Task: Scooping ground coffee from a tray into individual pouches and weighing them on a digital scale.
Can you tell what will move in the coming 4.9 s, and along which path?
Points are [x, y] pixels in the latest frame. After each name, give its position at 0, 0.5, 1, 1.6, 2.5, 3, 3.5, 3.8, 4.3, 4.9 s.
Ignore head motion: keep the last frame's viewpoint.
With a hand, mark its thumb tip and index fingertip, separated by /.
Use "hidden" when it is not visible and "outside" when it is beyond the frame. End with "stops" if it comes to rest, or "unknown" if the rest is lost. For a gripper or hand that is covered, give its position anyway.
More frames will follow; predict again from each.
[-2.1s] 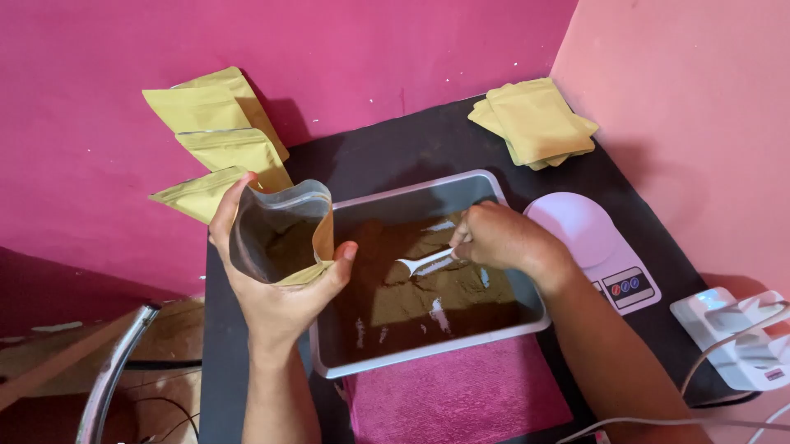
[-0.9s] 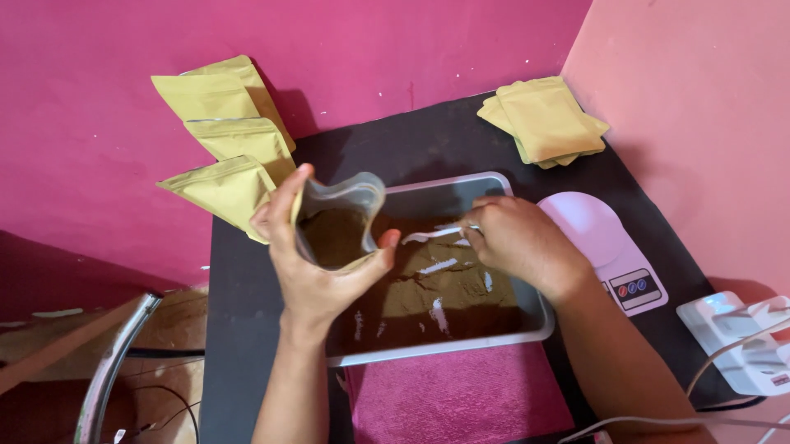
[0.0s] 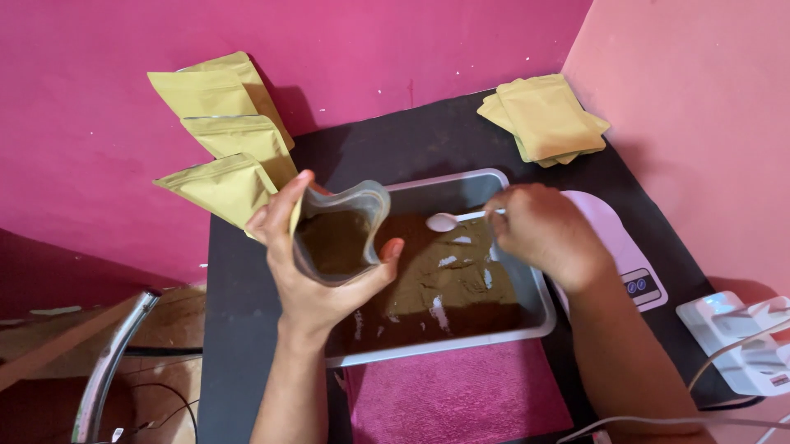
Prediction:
open yellow foil-lined pouch: [337, 237] [321, 227] [319, 233] [315, 232] [347, 235] [345, 235] [353, 235] [360, 239] [355, 238] [307, 229]
white plastic spoon: [465, 217] [439, 218] [439, 225] [439, 230] [438, 229] [434, 218] [468, 207] [470, 211] [419, 225] [484, 216]
left hand: [397, 246]/[303, 184] [370, 242]/[305, 167] [367, 248]/[301, 170] [365, 251]/[314, 176] [385, 260]/[362, 190] [380, 260]/[356, 187] [387, 265]/[364, 193] [394, 271]/[375, 196] [391, 271]/[371, 196] [354, 256]/[304, 175]
right hand: [496, 216]/[491, 222] [476, 222]/[452, 206] [473, 234]/[467, 234] [468, 230]/[462, 234] [469, 225]/[468, 240] [469, 216]/[461, 220] [519, 200]/[508, 217] [528, 207]/[510, 214] [468, 225]/[443, 224] [539, 210]/[530, 211]

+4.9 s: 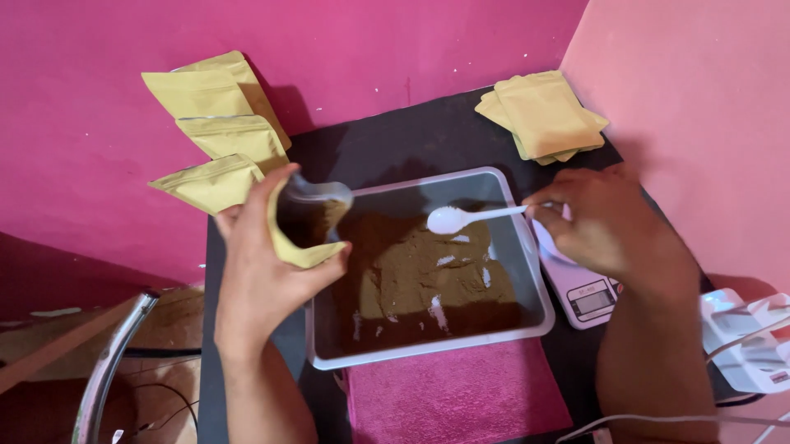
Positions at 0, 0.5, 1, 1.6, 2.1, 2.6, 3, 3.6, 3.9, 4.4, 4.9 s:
open yellow foil-lined pouch: [302, 229] [228, 246] [288, 226] [309, 231] [353, 237] [339, 232] [297, 223] [290, 237] [327, 248] [272, 256] [303, 236]
white plastic spoon: [481, 215] [443, 241] [434, 236] [449, 205] [453, 207] [447, 192] [472, 189] [456, 250] [455, 274] [422, 262] [425, 250]
left hand: [350, 257]/[298, 175] [301, 236]/[171, 189] [346, 240]/[266, 169] [355, 250]/[306, 179] [385, 269]/[377, 197] [374, 262]/[351, 186] [350, 238]/[272, 164] [297, 230]/[243, 182] [354, 225]/[293, 182] [317, 237]/[205, 193] [356, 251]/[306, 179]
right hand: [537, 208]/[528, 210] [469, 241]/[469, 242] [465, 230]/[455, 236] [492, 201]/[483, 203] [501, 209]/[492, 209] [513, 207]/[505, 189] [537, 200]/[526, 185] [489, 250]/[481, 244] [489, 271]/[489, 269] [454, 259]/[460, 252] [455, 237]/[451, 234]

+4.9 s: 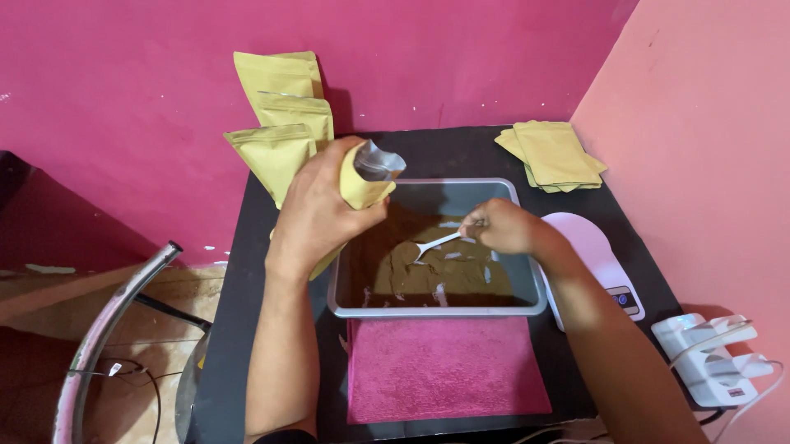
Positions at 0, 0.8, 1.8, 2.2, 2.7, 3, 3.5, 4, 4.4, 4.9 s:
open yellow foil-lined pouch: [355, 187] [376, 217] [347, 178] [338, 179] [330, 177] [336, 191] [369, 214] [406, 229] [651, 195] [627, 212]
white plastic spoon: [438, 242] [488, 193] [488, 225] [480, 211] [478, 201] stops
left hand: [396, 208]/[368, 143] [413, 250]/[406, 183] [383, 186]/[332, 120] [381, 183]/[319, 119] [373, 179]/[299, 119] [379, 197]/[314, 137] [366, 200]/[324, 151] [422, 238]/[392, 152] [408, 264]/[368, 127] [372, 243]/[313, 118]
right hand: [466, 235]/[462, 234] [530, 178]/[524, 185] [529, 207]/[517, 217] [510, 194]/[504, 193] [505, 183]/[499, 179] [470, 205]/[487, 148] [420, 297]/[410, 213] [407, 324]/[394, 228] [546, 247]/[598, 202] [560, 233]/[629, 214]

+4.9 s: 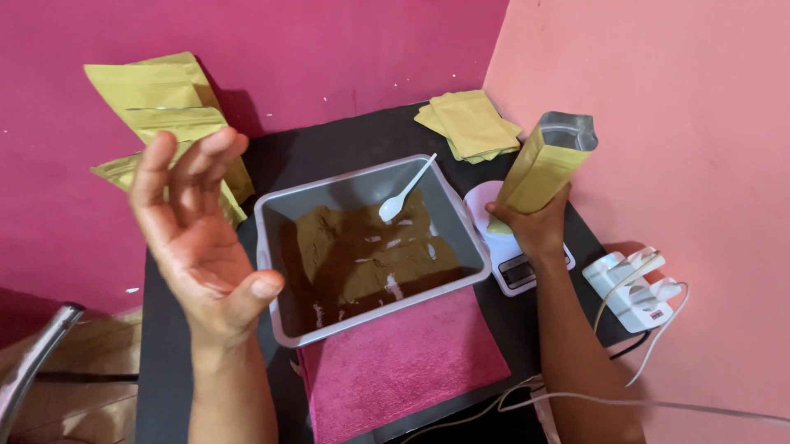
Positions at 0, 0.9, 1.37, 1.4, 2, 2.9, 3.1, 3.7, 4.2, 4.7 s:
open yellow foil-lined pouch: [543, 173] [543, 178] [544, 178] [545, 178] [491, 200] [482, 190] [487, 187] [484, 190] [514, 174] [545, 178]
left hand: [272, 277]/[163, 144] [243, 264]/[170, 156] [198, 221]/[225, 239] [193, 223]/[225, 246] [163, 226]/[188, 238] [147, 231]/[175, 242] [150, 229]/[176, 240] [160, 225]/[177, 239] [164, 224]/[181, 239] [175, 219]/[187, 230]
right hand: [487, 204]/[545, 174] [601, 216]/[599, 175] [515, 208]/[566, 174] [503, 210]/[560, 175] [503, 196]/[496, 182] [500, 175]/[477, 172] [507, 172]/[483, 171] [496, 175]/[478, 180] [510, 200]/[527, 172] [510, 198]/[536, 172]

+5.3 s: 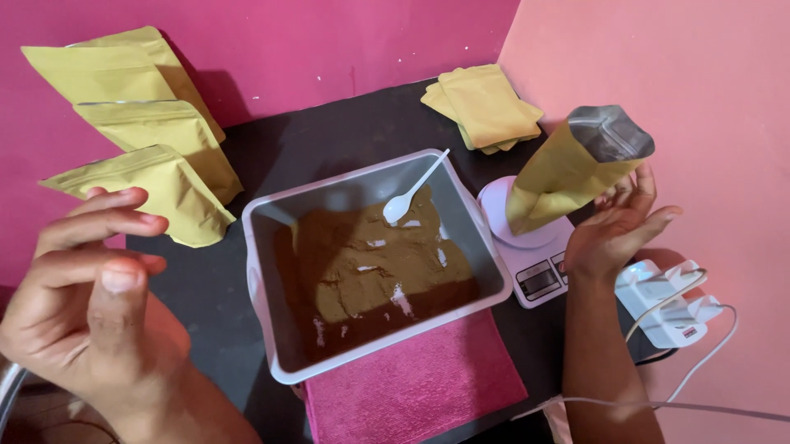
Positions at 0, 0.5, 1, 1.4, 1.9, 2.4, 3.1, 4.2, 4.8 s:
open yellow foil-lined pouch: [573, 170] [573, 170] [573, 170] [573, 170] [573, 170] [577, 174] [576, 170] [539, 173] [497, 192]
left hand: [128, 264]/[148, 270] [131, 259]/[144, 306] [96, 285]/[173, 328] [105, 286]/[174, 333] [110, 283]/[184, 334] [107, 282]/[160, 354] [112, 292]/[179, 328] [128, 271]/[194, 313] [52, 324]/[143, 349]
right hand: [676, 216]/[641, 158] [644, 213]/[624, 164] [649, 219]/[626, 166] [653, 217]/[630, 167] [619, 213]/[611, 166] [566, 205]/[597, 169] [514, 215]/[566, 178] [520, 207]/[550, 187] [519, 172]/[506, 173]

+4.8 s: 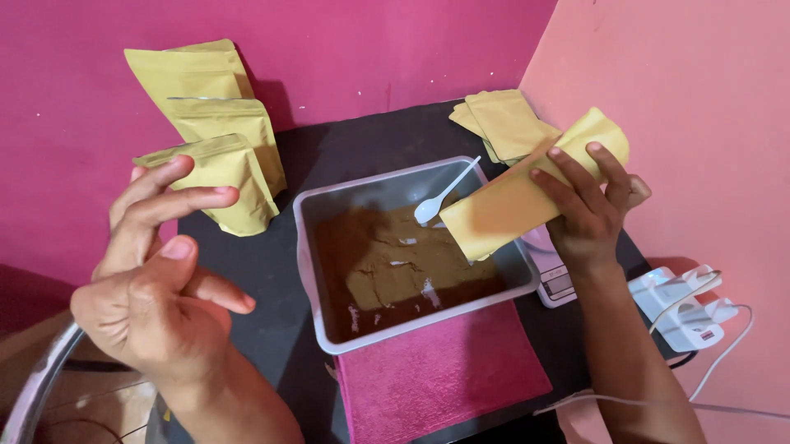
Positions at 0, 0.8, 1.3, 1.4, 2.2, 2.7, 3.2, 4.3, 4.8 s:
open yellow foil-lined pouch: [531, 191] [534, 183] [535, 183] [535, 185] [599, 185] [599, 188] [599, 188] [592, 328] [496, 334]
left hand: [190, 251]/[245, 287] [175, 264]/[235, 300] [179, 261]/[237, 300] [181, 263]/[237, 300] [200, 254]/[243, 290] [203, 245]/[242, 295] [202, 252]/[245, 294] [474, 342]/[457, 351] [525, 437]/[470, 352]
right hand: [550, 174]/[539, 174] [563, 164]/[544, 164] [573, 171]/[547, 164] [575, 180]/[548, 165] [559, 216]/[596, 185] [658, 222]/[634, 182] [660, 224]/[632, 184] [589, 345]/[577, 355] [483, 370]/[505, 312]

